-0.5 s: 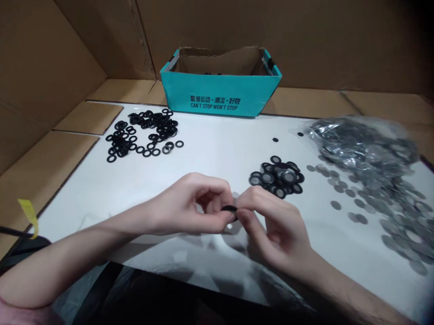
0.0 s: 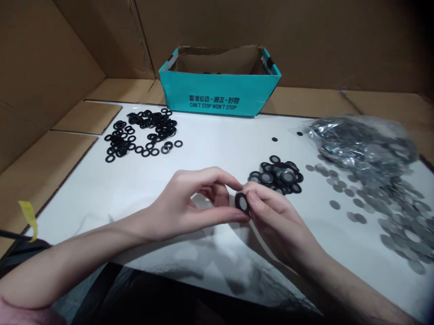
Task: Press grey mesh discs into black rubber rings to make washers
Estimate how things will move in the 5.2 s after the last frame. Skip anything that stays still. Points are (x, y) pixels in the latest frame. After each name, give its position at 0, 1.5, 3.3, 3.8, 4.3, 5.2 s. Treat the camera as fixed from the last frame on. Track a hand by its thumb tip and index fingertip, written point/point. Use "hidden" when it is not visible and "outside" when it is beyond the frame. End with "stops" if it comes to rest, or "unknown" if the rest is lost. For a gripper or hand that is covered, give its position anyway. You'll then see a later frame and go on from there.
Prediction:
black rubber washer with mesh centre: (242, 202) (236, 202) (314, 202) stops
black rubber ring: (145, 153) (145, 153) (145, 153) (135, 153) hidden (236, 200)
left hand: (246, 220)/(242, 197) (242, 221)/(239, 199) (145, 145)/(146, 146) (146, 151)/(144, 150) (175, 146)/(173, 142) (243, 213)/(233, 205)
right hand: (247, 192)/(249, 218) (252, 187)/(244, 192) unknown

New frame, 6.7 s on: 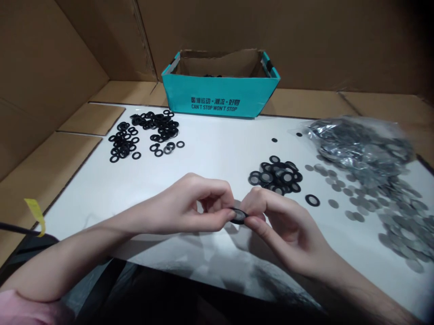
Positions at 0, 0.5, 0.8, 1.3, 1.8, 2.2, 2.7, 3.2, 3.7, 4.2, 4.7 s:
black rubber ring: (237, 215) (238, 211) (238, 213) (234, 210) (229, 216) (230, 214) (237, 207) (237, 210) (236, 209) (234, 209) (245, 207)
grey mesh disc: (239, 215) (239, 209) (239, 213) hidden hidden hidden (238, 209) hidden hidden hidden (245, 207)
left hand: (233, 218)/(222, 222) (244, 210)/(236, 219) (243, 208)/(231, 218) (240, 217)/(233, 219) (236, 228)/(228, 224) (240, 228)/(228, 224) (246, 224)/(235, 214) (242, 219)/(232, 222) (240, 215)/(233, 218) (235, 216)/(230, 218) (252, 224)/(247, 201)
right hand: (246, 214)/(257, 231) (245, 210)/(256, 227) (246, 212)/(257, 229) (243, 210)/(251, 227) (238, 213)/(249, 232) (242, 214)/(244, 228) (248, 204)/(247, 221) (245, 209)/(249, 224) (245, 203)/(248, 218) (243, 205)/(247, 223) (249, 195)/(248, 221)

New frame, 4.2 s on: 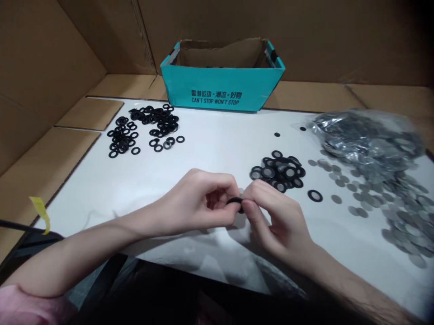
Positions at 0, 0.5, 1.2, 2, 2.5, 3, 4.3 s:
black rubber ring: (235, 204) (247, 203) (238, 201) (245, 200) (237, 197) (249, 195) (245, 201)
grey mesh disc: hidden (247, 203) (239, 203) (245, 200) (237, 199) (249, 195) (245, 201)
left hand: (236, 211)/(232, 213) (254, 220)/(249, 197) (245, 205)/(237, 207) (255, 214)/(243, 201) (239, 203)/(234, 205) (258, 211)/(254, 194) (255, 226)/(235, 201)
right hand: (245, 201)/(249, 219) (252, 190)/(250, 217) (247, 196)/(247, 220) (249, 186)/(251, 217) (247, 200)/(245, 215) (254, 185)/(259, 216) (247, 189)/(250, 216)

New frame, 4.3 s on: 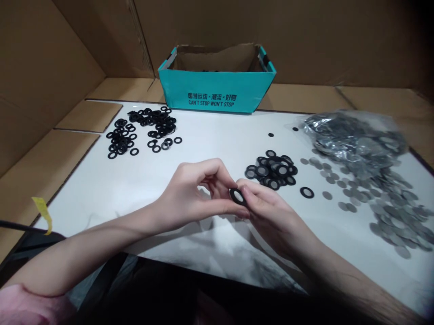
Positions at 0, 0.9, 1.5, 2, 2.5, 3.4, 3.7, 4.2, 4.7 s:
black rubber ring: (238, 196) (280, 170) hidden hidden hidden hidden hidden hidden hidden
grey mesh disc: (238, 196) (280, 170) hidden hidden hidden hidden hidden hidden hidden
black rubber ring: hidden hidden hidden (130, 128) (168, 130) (234, 190) (234, 196) (234, 202) (233, 197)
grey mesh disc: hidden hidden hidden hidden (348, 180) (234, 192) (234, 195) (234, 197) (234, 192)
left hand: (247, 219)/(229, 196) (154, 132)/(151, 125) (136, 137)/(135, 135) (136, 130)/(132, 133) (166, 136)/(167, 134) (237, 192)/(234, 196) (236, 197)/(232, 203) (237, 203)/(223, 209) (235, 197)/(228, 202)
right hand: (240, 184)/(244, 210) (280, 175)/(297, 191) unknown

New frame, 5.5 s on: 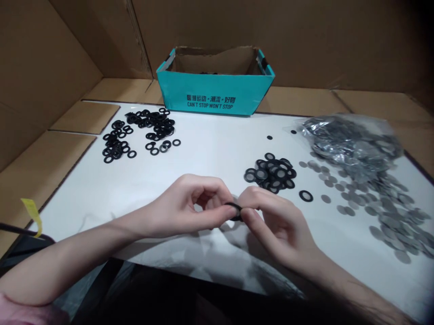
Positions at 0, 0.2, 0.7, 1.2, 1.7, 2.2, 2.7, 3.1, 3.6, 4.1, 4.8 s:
black rubber ring: (234, 210) (226, 213) (230, 212) (231, 207) (228, 209) (236, 205) (240, 206) (240, 206) (238, 206) (237, 204) (233, 202)
grey mesh disc: (235, 213) hidden hidden hidden hidden (237, 206) (240, 206) (240, 206) hidden hidden (233, 202)
left hand: (238, 212)/(231, 217) (232, 221)/(224, 221) (238, 222)/(224, 221) (234, 210)/(227, 216) (232, 217)/(224, 218) (243, 214)/(235, 198) (246, 221)/(239, 204) (246, 219)/(242, 202) (244, 221)/(243, 202) (246, 218)/(240, 198) (236, 191)/(218, 210)
right hand: (241, 210)/(240, 223) (235, 214)/(238, 231) (240, 213)/(240, 226) (240, 204)/(240, 219) (237, 206)/(238, 221) (240, 194)/(244, 216) (239, 193)/(247, 218) (240, 191)/(247, 222) (236, 200)/(239, 213) (235, 201)/(241, 212) (230, 205)/(234, 200)

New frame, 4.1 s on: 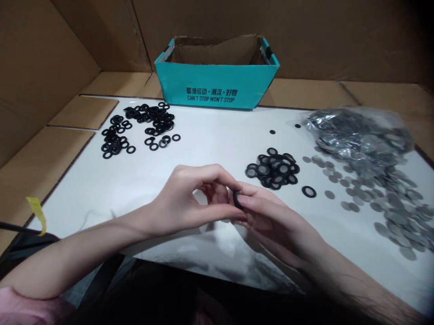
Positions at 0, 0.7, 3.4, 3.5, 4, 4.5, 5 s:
black rubber ring: hidden hidden (199, 152) (214, 167) (231, 196) (231, 199) (229, 206)
grey mesh disc: hidden hidden (342, 175) (297, 178) (236, 191) (231, 195) (229, 202)
left hand: (246, 214)/(240, 193) (236, 186)/(217, 206) (195, 156)/(191, 153) (213, 172)/(207, 170) (231, 202)/(230, 200) (231, 199)/(224, 207) (230, 208)/(218, 213)
right hand: (236, 196)/(241, 208) (230, 201)/(234, 195) (341, 180)/(353, 167) (294, 183)/(303, 172) (235, 196)/(245, 188) (230, 196)/(243, 215) (231, 202)/(244, 221)

